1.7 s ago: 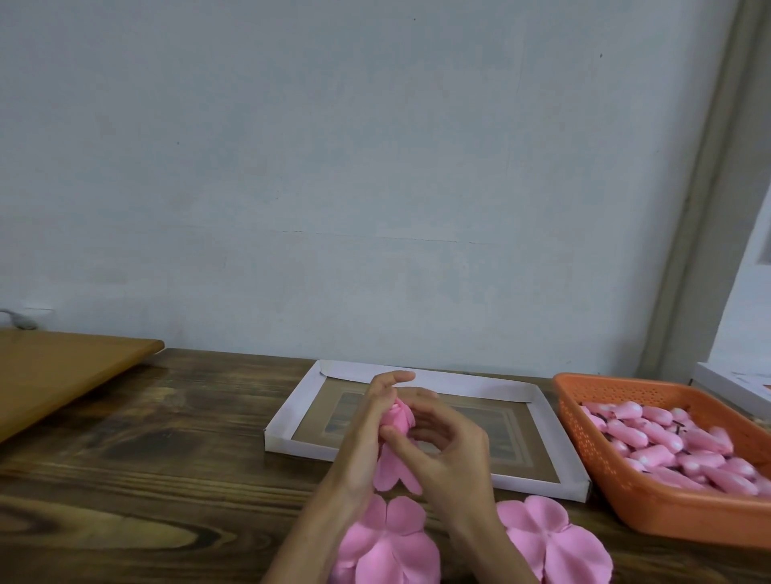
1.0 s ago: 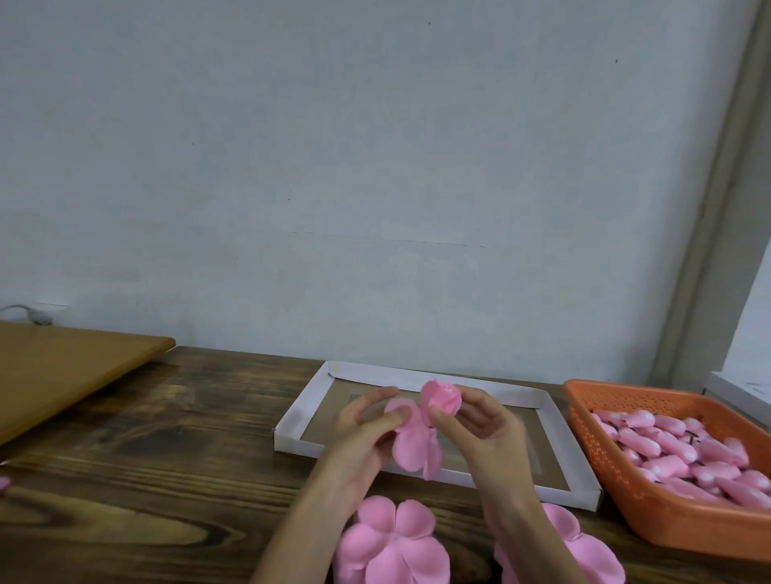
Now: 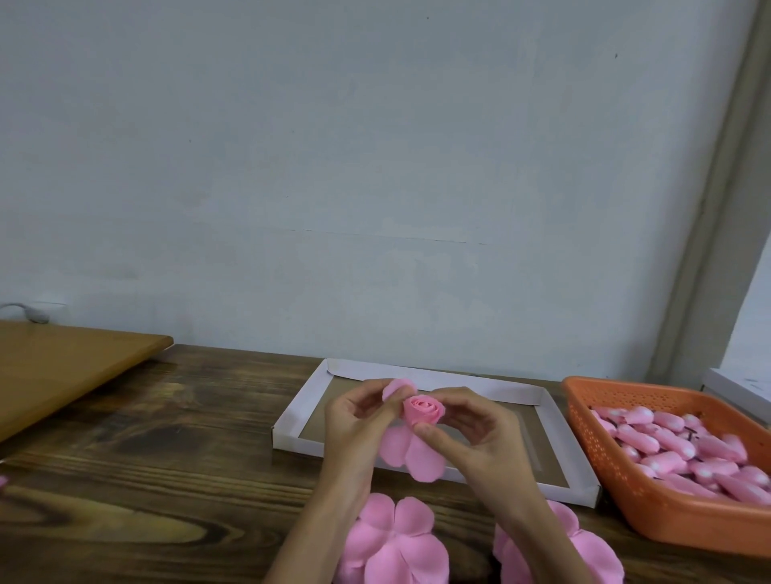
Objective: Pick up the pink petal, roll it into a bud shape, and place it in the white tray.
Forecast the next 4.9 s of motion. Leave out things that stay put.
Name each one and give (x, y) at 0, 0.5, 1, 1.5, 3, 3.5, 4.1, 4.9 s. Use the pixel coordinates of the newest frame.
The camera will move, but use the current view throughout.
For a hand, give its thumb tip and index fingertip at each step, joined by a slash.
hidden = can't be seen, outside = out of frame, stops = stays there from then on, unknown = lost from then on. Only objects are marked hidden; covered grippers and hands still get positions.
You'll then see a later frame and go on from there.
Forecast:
pink rolled rose bud: (417, 424) (423, 426) (449, 406) (433, 413) (446, 410) (443, 416) (404, 443) (365, 424)
left hand: (411, 388)/(407, 384) (408, 380)/(420, 397) (427, 426)/(423, 411) (406, 399)/(410, 400) (415, 395)/(415, 398) (407, 387)/(424, 405) (378, 381)/(430, 393) (356, 377)/(379, 420)
right hand: (418, 426)/(421, 399) (419, 424)/(428, 398) (451, 404)/(457, 381) (437, 418)/(439, 390) (443, 417)/(452, 395) (430, 420)/(444, 400) (391, 453)/(400, 430) (372, 440)/(382, 451)

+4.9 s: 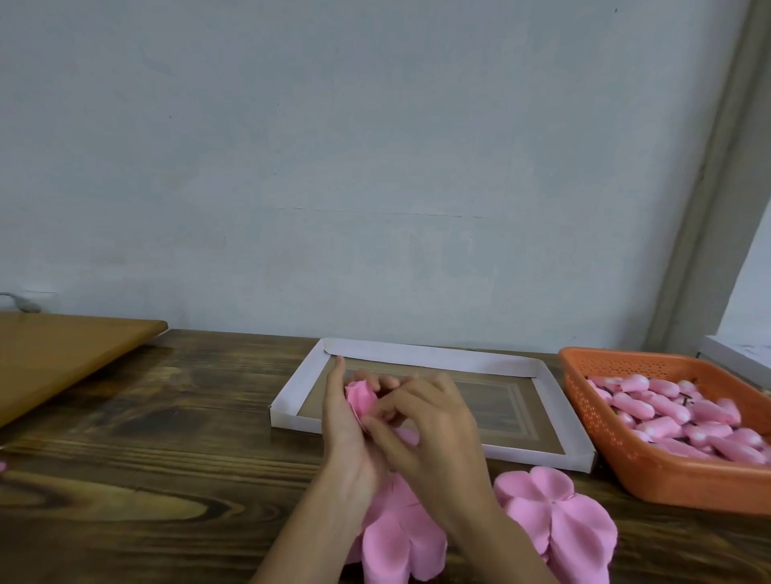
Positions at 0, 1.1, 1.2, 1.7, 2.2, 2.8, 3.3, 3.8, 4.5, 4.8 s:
left hand: (350, 352)/(374, 394) (322, 357)/(364, 382) (324, 356)/(368, 381) (331, 356)/(378, 385) (336, 354)/(380, 388) (347, 354)/(397, 384) (342, 356)/(396, 388) (342, 358)/(391, 389) (332, 357)/(384, 394) (342, 352)/(387, 395)
right hand: (367, 414)/(377, 424) (362, 419)/(370, 420) (362, 415)/(371, 415) (369, 408)/(377, 413) (383, 401)/(392, 403) (391, 394)/(395, 390) (384, 399)/(373, 380) (377, 393)/(377, 396) (371, 430)/(390, 412) (377, 411)/(398, 410)

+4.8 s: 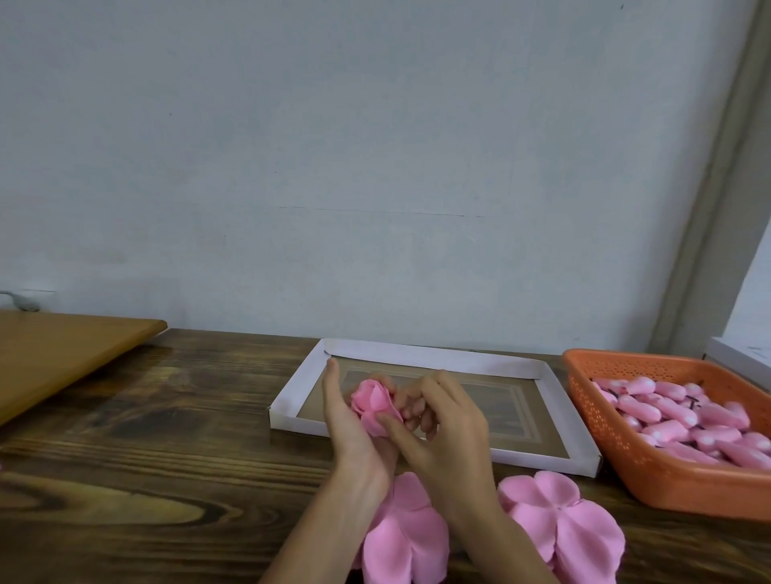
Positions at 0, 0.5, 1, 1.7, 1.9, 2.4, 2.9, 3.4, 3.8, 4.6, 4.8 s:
pink rolled rose bud: (375, 406) (371, 397) (378, 402) (369, 383) (368, 381) (372, 384) (390, 398) (376, 391) (370, 384) stops
left hand: (343, 353)/(388, 397) (378, 347)/(382, 380) (388, 356)/(387, 356) (417, 362)/(426, 370) (416, 362)/(425, 377) (407, 378)/(403, 395) (418, 402)/(419, 413) (415, 355)/(427, 370) (417, 367)/(426, 374) (404, 362)/(400, 381) (409, 357)/(412, 372)
right hand: (378, 414)/(400, 413) (373, 416)/(371, 394) (372, 422)/(376, 393) (388, 408)/(381, 384) (389, 396)/(375, 375) (452, 412)/(404, 376) (427, 419)/(393, 392) (383, 416)/(393, 379) (391, 405)/(391, 388) (394, 402)/(407, 376) (379, 414)/(381, 384)

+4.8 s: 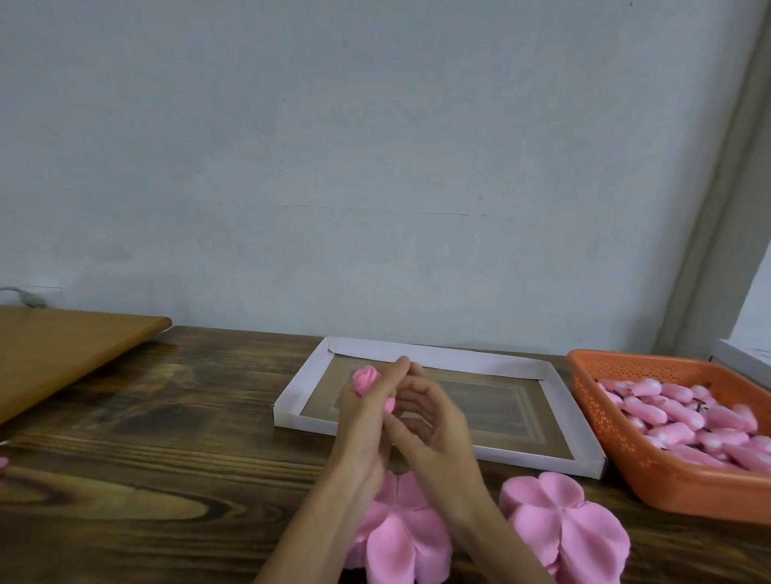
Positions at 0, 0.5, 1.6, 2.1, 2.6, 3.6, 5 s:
pink rolled rose bud: (369, 384) (367, 384) (383, 401) (375, 395) (384, 397) (369, 402) (387, 390)
left hand: (414, 356)/(416, 371) (416, 355)/(423, 380) (423, 363)/(404, 401) (413, 355)/(398, 400) (419, 391)/(402, 411) (388, 356)/(378, 379) (408, 380)/(386, 398)
right hand: (384, 413)/(385, 383) (381, 405)/(374, 395) (386, 396)/(371, 431) (396, 397)/(385, 434) (401, 405)/(388, 386) (378, 419)/(385, 395) (405, 399)/(395, 378)

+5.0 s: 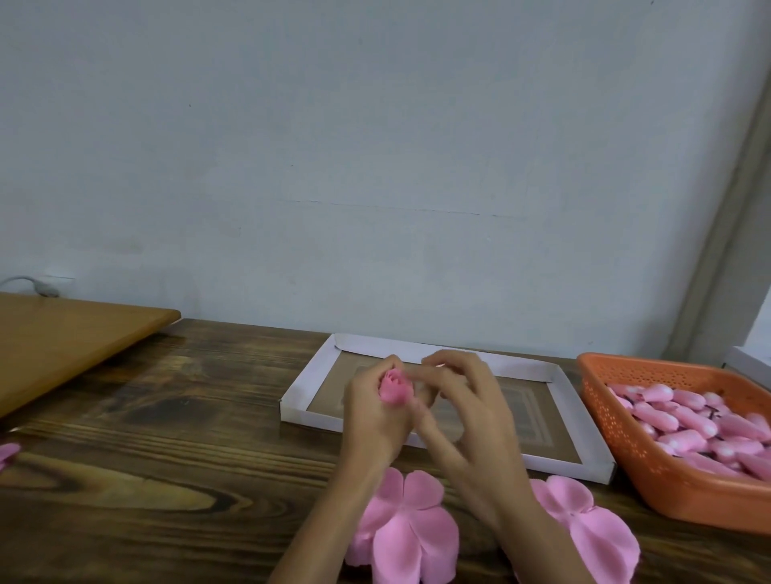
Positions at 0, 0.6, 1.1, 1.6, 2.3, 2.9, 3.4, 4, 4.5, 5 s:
pink rolled rose bud: (395, 388) (371, 378) (413, 376) (414, 369) (423, 365) (432, 365) (435, 372) (382, 352) (355, 352) hidden
left hand: (416, 378)/(394, 396) (414, 354)/(418, 370) (416, 345)/(438, 358) (424, 366)/(433, 346) (430, 373)/(443, 356) (425, 356)/(434, 339) (427, 360)/(430, 342) (393, 347)/(384, 342) (350, 349)/(343, 344) (333, 345)/(338, 340)
right hand: (414, 397)/(404, 377) (415, 399)/(427, 372) (407, 395)/(402, 382) (436, 377)/(433, 384) (434, 386)/(440, 376) (424, 393)/(443, 374) (427, 392)/(441, 380) (435, 391)/(453, 368) stops

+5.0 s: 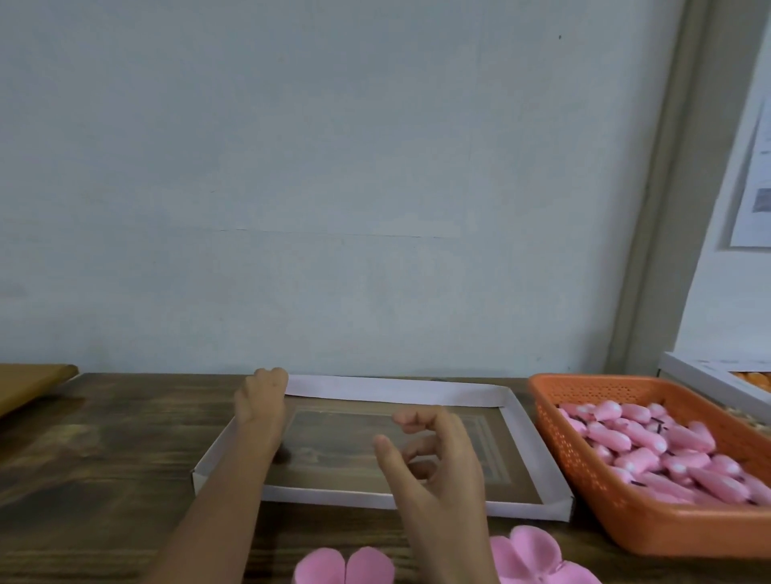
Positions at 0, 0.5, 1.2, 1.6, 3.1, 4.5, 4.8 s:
pink five-lobed petal sheet: (345, 570) (345, 570) (347, 582) (344, 539) (331, 464) (347, 461) (347, 465)
left hand: (268, 391)/(274, 384) (295, 373)/(279, 370) (337, 545)/(341, 538) (343, 498)/(332, 498) (340, 460)/(348, 459) (341, 437)/(340, 445) (347, 440)/(345, 448)
right hand: (376, 441)/(394, 424) (369, 452)/(375, 462) (363, 553)/(349, 552) (364, 503)/(361, 501) (609, 451)/(604, 422) (361, 442)/(364, 427) (356, 448)/(359, 431)

